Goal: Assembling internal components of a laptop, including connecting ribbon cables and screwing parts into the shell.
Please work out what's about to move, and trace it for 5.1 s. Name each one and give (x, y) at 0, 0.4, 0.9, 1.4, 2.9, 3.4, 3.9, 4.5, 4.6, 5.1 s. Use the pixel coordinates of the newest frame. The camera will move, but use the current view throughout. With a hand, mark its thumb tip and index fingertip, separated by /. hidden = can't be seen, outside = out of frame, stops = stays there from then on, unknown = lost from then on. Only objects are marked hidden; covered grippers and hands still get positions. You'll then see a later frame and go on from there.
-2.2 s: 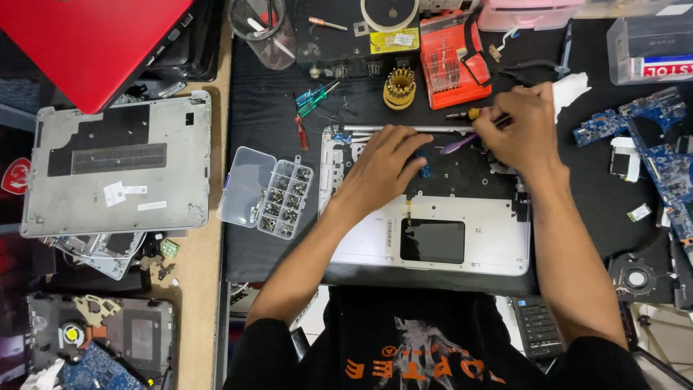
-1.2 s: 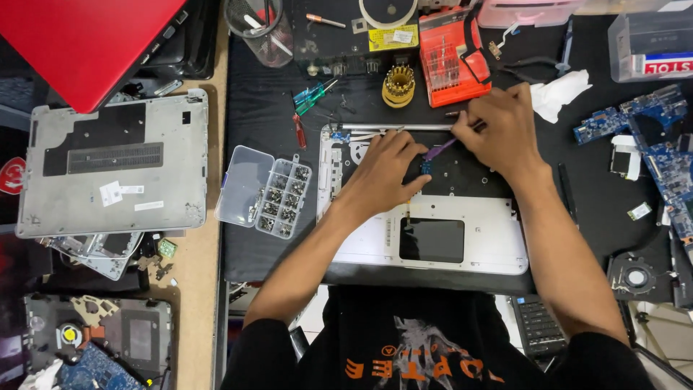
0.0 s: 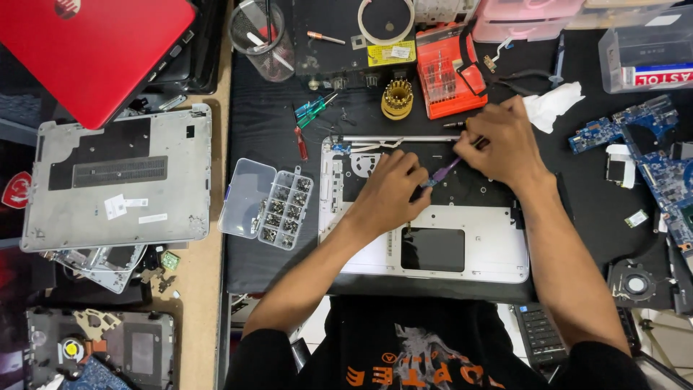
purple toothbrush: (457, 161) (460, 162) (462, 163) (464, 145) (620, 215) (540, 198) (512, 206) (534, 182) (530, 175) (519, 174)
small blue circuit board: (428, 183) (433, 181) (432, 180) (438, 177) hidden hidden (607, 208) stops
left hand: (429, 188)/(419, 188) (430, 185)/(423, 185) (430, 182)/(425, 184) (430, 183)/(423, 179) (458, 194)/(463, 196) (489, 164)/(501, 141) (477, 167)/(497, 143) (477, 163)/(481, 160) (481, 159)/(484, 151) (482, 152)/(482, 148)
right hand: (462, 132)/(476, 143) (461, 138)/(475, 147) (462, 137)/(474, 146) (474, 119)/(488, 134) (609, 217)/(638, 209) (551, 204)/(552, 198) (519, 210)/(519, 206) (552, 197)/(541, 179) (549, 188)/(537, 172) (526, 190)/(521, 182)

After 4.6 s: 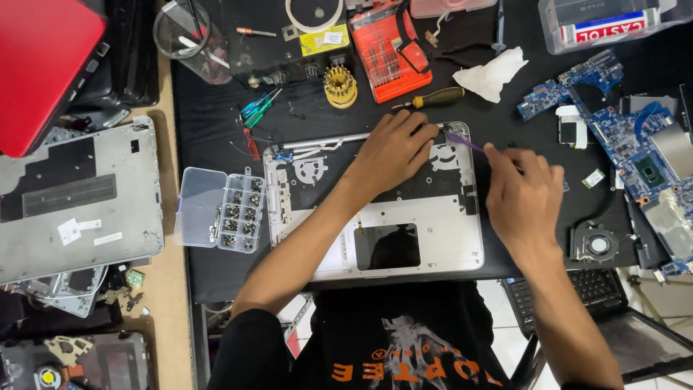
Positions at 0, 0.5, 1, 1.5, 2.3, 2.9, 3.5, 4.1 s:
purple toothbrush: (483, 152) (472, 151) (468, 161) (472, 146) (364, 156) (323, 154) (312, 156) (322, 134)
left hand: (431, 141)/(433, 133) (431, 134)/(432, 129) (433, 131)/(432, 132) (428, 130)/(430, 133) (281, 145)/(280, 133) (279, 145)/(279, 139) (278, 145)/(278, 147) (309, 163)/(307, 150)
right hand: (503, 163)/(489, 147) (480, 167)/(475, 160) (479, 183)/(474, 171) (490, 164)/(479, 145) (385, 156)/(365, 151) (345, 162)/(323, 152) (339, 149)/(306, 147) (328, 141)/(325, 127)

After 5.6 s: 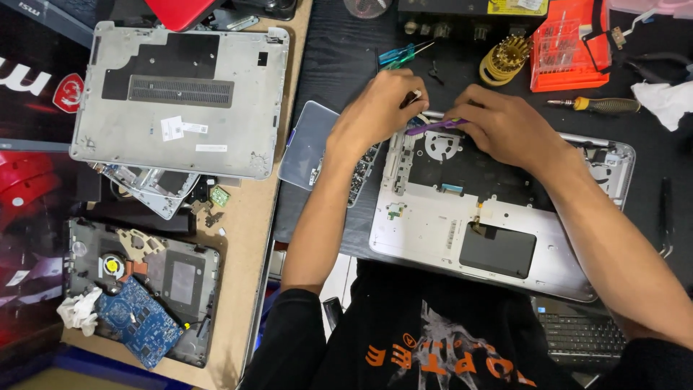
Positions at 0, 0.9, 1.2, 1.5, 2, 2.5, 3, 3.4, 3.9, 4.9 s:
purple toothbrush: (449, 125) (460, 141) (478, 108) (442, 112) (515, 94) (484, 106) (484, 106) (484, 106) (484, 106) hidden
yellow and black screwdriver: (594, 105) (594, 105) (594, 105) (594, 105) (594, 105) (586, 106) (490, 121) (460, 89) (454, 99) (430, 103)
left hand: (426, 103)/(425, 106) (426, 103)/(424, 105) (433, 100)/(427, 83) (435, 90)/(426, 84) (428, 117)/(426, 112) (416, 111)/(421, 110) (411, 110)/(414, 111) (406, 111)/(410, 114) (409, 117)/(412, 113) (411, 117)/(414, 110)
right hand: (457, 122)/(448, 118) (477, 134)/(446, 130) (468, 116)/(465, 102) (434, 115)/(435, 108) (515, 104)/(515, 89) (585, 119)/(592, 101) (480, 126)/(476, 108) (456, 92)/(472, 67) (445, 104)/(466, 69) (415, 123)/(423, 121)

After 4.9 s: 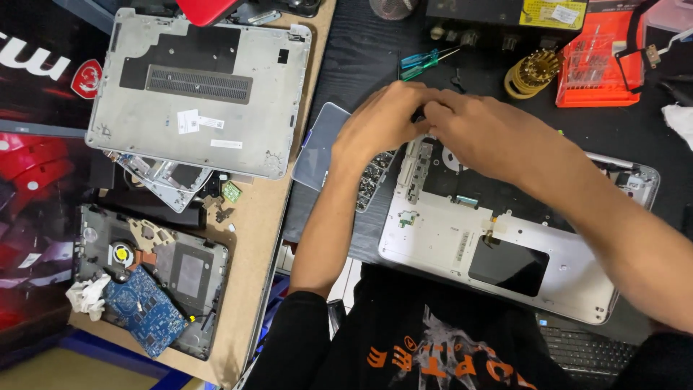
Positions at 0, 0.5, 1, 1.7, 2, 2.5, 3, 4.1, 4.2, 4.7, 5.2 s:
yellow and black screwdriver: (452, 110) (440, 111) hidden hidden hidden hidden hidden (490, 131) (490, 131) (474, 139) (487, 128)
left hand: (431, 124)/(435, 117) (420, 129)/(425, 120) (432, 128)/(433, 121) (429, 126)/(432, 118) (429, 128)/(431, 118) (430, 127)/(433, 117) (429, 126)/(436, 116) (449, 141)/(449, 131) (448, 137)/(445, 133) (428, 130)/(423, 128) (370, 147)/(367, 142)
right hand: (434, 130)/(444, 129) (446, 130)/(433, 125) (454, 125)/(458, 125) (447, 135)/(453, 128) (441, 127)/(459, 129) (452, 135)/(449, 130) (460, 138)/(457, 136) (489, 131)/(478, 121) (486, 131)/(477, 122) (473, 139)/(465, 128) (487, 123)/(483, 110)

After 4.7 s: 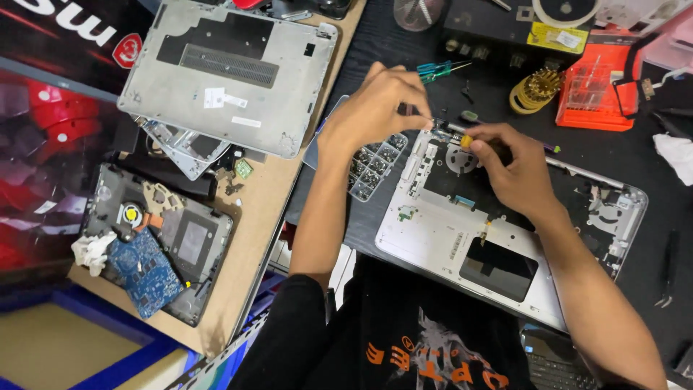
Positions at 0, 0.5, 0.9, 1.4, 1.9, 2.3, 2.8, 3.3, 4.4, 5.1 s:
yellow and black screwdriver: (474, 144) (487, 136) (505, 125) (494, 126) (473, 124) hidden hidden hidden hidden hidden
left hand: (433, 129)/(428, 126) (378, 142)/(376, 136) (434, 142)/(440, 123) (448, 118)/(443, 113) (436, 118)/(442, 113) (435, 112)/(439, 109) (430, 115)/(433, 117) (424, 114)/(422, 123) (432, 116)/(435, 117) (427, 116)/(431, 116)
right hand: (473, 142)/(467, 133) (488, 130)/(485, 119) (505, 122)/(526, 115) (494, 127)/(519, 107) (473, 126)/(486, 105) (445, 117)/(460, 105) (449, 123)/(446, 110) (448, 118)/(452, 118) (447, 123)/(450, 121) (453, 119)/(451, 121)

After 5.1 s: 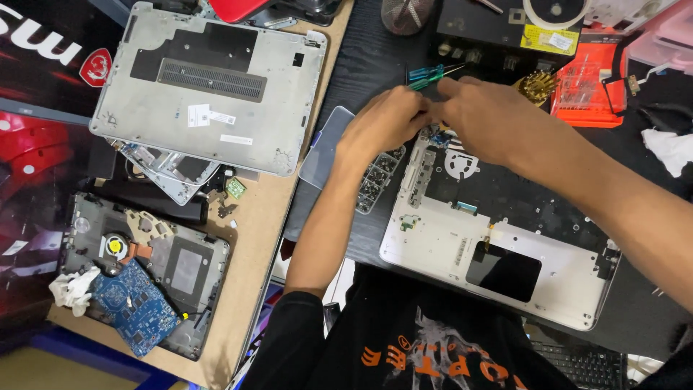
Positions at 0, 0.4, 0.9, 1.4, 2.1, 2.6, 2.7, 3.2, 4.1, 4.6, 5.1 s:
yellow and black screwdriver: hidden (448, 122) (501, 125) (488, 130) (520, 115) (522, 115) (520, 114) (514, 118) (506, 121) stops
left hand: (427, 121)/(430, 121) (434, 121)/(434, 120) (440, 140)/(458, 106) (434, 135)/(430, 133) (467, 140)/(466, 137) (471, 126)/(466, 137) (471, 128)/(468, 137) (360, 143)/(370, 149) (633, 331)/(561, 319) unknown
right hand: (454, 124)/(451, 124) (461, 130)/(454, 120) (495, 133)/(490, 117) (481, 135)/(480, 120) (516, 112)/(522, 105) (515, 112)/(522, 106) (516, 112)/(522, 106) (513, 116)/(516, 111) (504, 118)/(508, 113) stops

